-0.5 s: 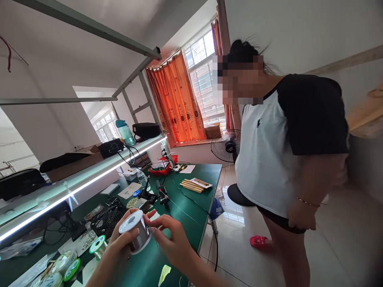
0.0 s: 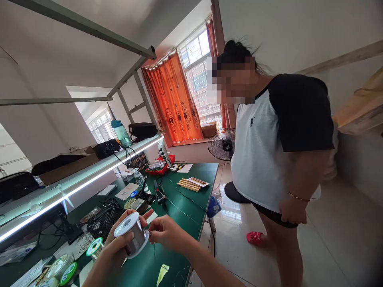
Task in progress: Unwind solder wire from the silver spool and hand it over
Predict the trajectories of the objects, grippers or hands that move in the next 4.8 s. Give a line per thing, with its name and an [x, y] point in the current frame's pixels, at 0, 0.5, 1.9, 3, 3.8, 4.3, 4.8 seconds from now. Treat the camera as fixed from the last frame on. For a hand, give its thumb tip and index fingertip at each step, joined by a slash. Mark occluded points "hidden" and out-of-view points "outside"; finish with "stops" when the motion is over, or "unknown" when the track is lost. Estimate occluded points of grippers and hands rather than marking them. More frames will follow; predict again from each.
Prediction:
silver solder wire spool: [133, 235] [125, 225] [125, 229] [135, 222] [138, 219] [137, 221] [133, 222]
length of thin solder wire: [154, 247] [171, 250] [178, 244] [151, 263] hidden hidden [163, 242]
left hand: [134, 229]/[138, 216] [130, 216]/[130, 211] [130, 220]/[131, 214] [140, 213]/[138, 210] [146, 208]/[134, 210] [147, 206]/[132, 211] [140, 208]/[131, 209]
right hand: [148, 241]/[149, 242] [180, 232]/[177, 235] [191, 236]/[187, 241] [149, 269]/[153, 269] [141, 240]/[139, 238] [149, 233]/[146, 241] [173, 251]/[174, 253]

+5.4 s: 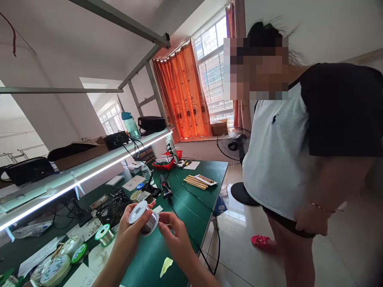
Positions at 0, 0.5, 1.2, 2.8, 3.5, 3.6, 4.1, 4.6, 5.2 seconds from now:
silver solder wire spool: [144, 218] [137, 217] [131, 212] [221, 180] [317, 157] [317, 157] [317, 157] hidden hidden
length of thin solder wire: [158, 226] [154, 239] [174, 230] hidden outside outside outside outside outside
left hand: [151, 207]/[142, 205] [139, 204]/[141, 203] [139, 198]/[134, 197] [219, 165]/[218, 166] outside outside [250, 271]/[247, 266] [305, 238]/[311, 216] outside
right hand: [159, 220]/[157, 219] [161, 239]/[163, 244] [188, 229]/[188, 236] unknown

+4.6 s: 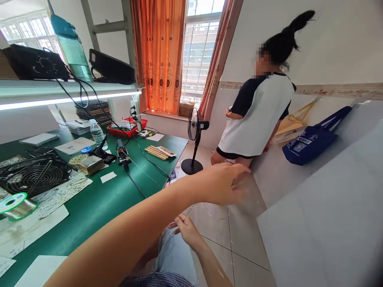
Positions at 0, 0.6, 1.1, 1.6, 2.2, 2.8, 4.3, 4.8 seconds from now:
length of thin solder wire: [212, 219] [218, 249] [192, 261] [210, 226] [215, 198] [222, 192] [188, 206] [233, 188]
left hand: [243, 187]/[249, 174] [164, 248]/[162, 240] [173, 268]/[173, 267] [182, 277]/[187, 274] [164, 253]/[165, 235] [162, 216]/[162, 218] [183, 204]/[183, 207] [175, 204]/[172, 211]
right hand: [172, 213]/[169, 219] [278, 245]/[272, 240] [198, 247]/[202, 244] [216, 226]/[219, 217] [229, 189]/[235, 177] [264, 170]/[276, 164] unknown

